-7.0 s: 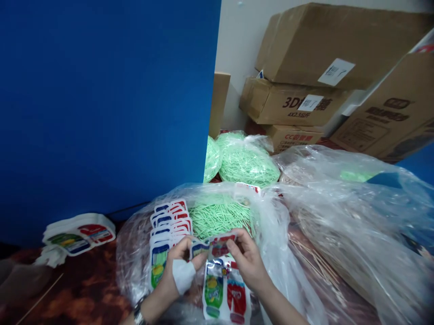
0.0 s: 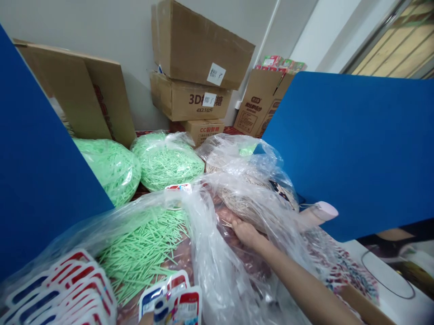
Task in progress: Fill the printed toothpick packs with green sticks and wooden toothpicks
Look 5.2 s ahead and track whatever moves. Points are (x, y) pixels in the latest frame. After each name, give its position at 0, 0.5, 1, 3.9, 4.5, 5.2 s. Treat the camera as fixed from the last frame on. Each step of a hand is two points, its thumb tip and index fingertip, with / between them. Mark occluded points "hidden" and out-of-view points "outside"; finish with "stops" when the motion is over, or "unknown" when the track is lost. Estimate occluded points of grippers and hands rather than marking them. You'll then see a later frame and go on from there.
printed Sprite/Cola toothpick pack: hidden hidden (193, 252) (215, 279) (243, 230) (192, 249)
bunch of wooden toothpicks: (225, 221) (229, 226) (233, 232) (239, 263) (275, 251) (252, 249)

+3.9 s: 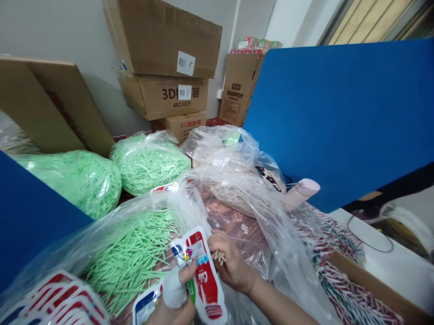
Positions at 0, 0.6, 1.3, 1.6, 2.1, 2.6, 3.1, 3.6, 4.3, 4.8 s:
printed Sprite/Cola toothpick pack: (199, 275) (223, 222) (172, 251) (153, 276) (147, 290) (147, 288) (154, 279) (147, 276) (154, 281) (154, 280)
bunch of wooden toothpicks: (219, 256) (254, 237) (233, 240) (221, 242) (205, 246) (196, 243) (164, 250) (159, 261) (176, 235) (176, 237)
left hand: (196, 254)/(203, 245) (229, 216)/(228, 206) (177, 244)/(174, 230) (159, 268)/(157, 254) (146, 272)/(145, 266) (154, 283)/(151, 279) (158, 280)/(160, 283) (160, 274)/(151, 287) (152, 285)/(153, 291) (149, 287)/(152, 291)
right hand: (214, 262)/(207, 252) (248, 237)/(241, 232) (228, 240)/(222, 237) (216, 241)/(209, 240) (202, 246)/(193, 246) (194, 247)/(189, 248) (167, 252)/(161, 248) (165, 262)/(161, 263) (172, 237)/(161, 243) (174, 236)/(164, 239)

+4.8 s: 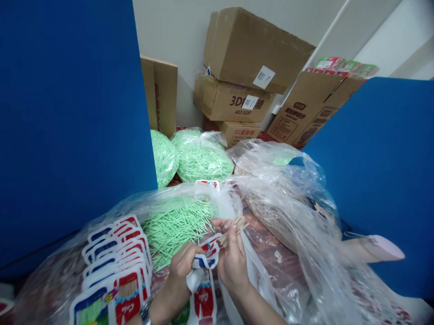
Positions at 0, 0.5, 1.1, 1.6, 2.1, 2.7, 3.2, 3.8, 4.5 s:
printed Sprite/Cola toothpick pack: (207, 255) (204, 255) (195, 254) (192, 284) (192, 271) (190, 265) (191, 265) (179, 276) (194, 281)
bunch of wooden toothpicks: (233, 228) (222, 232) hidden hidden hidden hidden hidden hidden hidden
left hand: (202, 259)/(204, 264) (200, 261)/(201, 263) (198, 258)/(193, 262) (189, 277)/(194, 269) (186, 274)/(185, 281) (192, 267)/(184, 277) (186, 260)/(185, 258) (181, 281)/(172, 296) (189, 297)/(178, 303)
right hand: (232, 227)/(219, 225) (220, 233)/(212, 228) (222, 239)/(216, 219) (221, 286)/(220, 277) (216, 288)/(210, 268) (226, 246)/(231, 235) (206, 250)/(203, 238) (185, 276)/(184, 276) (210, 214)/(208, 207)

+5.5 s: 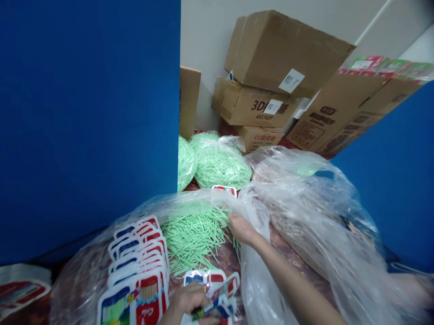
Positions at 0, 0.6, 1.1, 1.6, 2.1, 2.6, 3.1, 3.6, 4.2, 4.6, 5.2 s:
printed Sprite/Cola toothpick pack: (218, 297) (223, 303) (216, 289) (213, 277) (207, 257) (206, 258) (210, 251) (198, 266) outside (139, 309) (141, 299)
small bunch of green sticks: hidden (223, 238) (213, 249) (223, 238) (238, 231) (230, 235) hidden hidden hidden hidden hidden
left hand: (215, 317)/(202, 317) outside/(210, 323) (210, 304)/(206, 307) (207, 287)/(202, 296) (205, 270)/(194, 280) (204, 272)/(201, 265) (201, 268)/(198, 256) (185, 260)/(185, 262) outside/(106, 317) (126, 320)/(103, 296) (130, 307)/(105, 285)
right hand: (230, 223)/(228, 223) (220, 234)/(222, 242) (217, 257)/(213, 261) (221, 239)/(220, 244) (241, 228)/(232, 229) (227, 236)/(216, 241) (227, 236)/(220, 218) (220, 246)/(217, 249) (147, 300)/(143, 297) (164, 302)/(163, 260) (159, 245)/(157, 249)

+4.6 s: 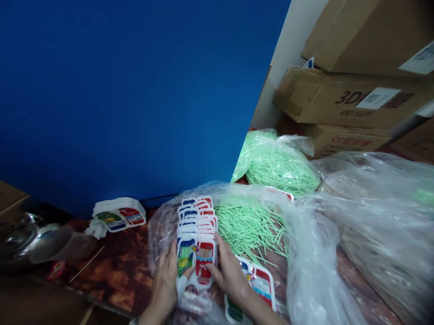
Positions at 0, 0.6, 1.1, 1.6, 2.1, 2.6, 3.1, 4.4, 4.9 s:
printed Sprite/Cola toothpick pack: (196, 259) (197, 253) (198, 249) (197, 247) (198, 242) (200, 246) (191, 263) (185, 271) (188, 267)
stack of filled printed packs: (197, 227) (197, 224) (196, 221) (195, 221) (197, 219) (198, 225) (192, 246) (190, 253) (194, 251)
left hand: (186, 263)/(175, 238) (188, 255)/(175, 232) (188, 252)/(175, 230) (189, 250)/(172, 230) (189, 241)/(173, 222) (190, 244)/(175, 227) (184, 263)/(172, 242) unknown
right hand: (214, 265)/(216, 232) (213, 219)/(211, 222) (212, 212)/(212, 217) (206, 206)/(206, 207) (212, 204)/(211, 203) (213, 209)/(209, 212) (212, 231)/(207, 236) (205, 274)/(206, 242) (206, 268)/(209, 233)

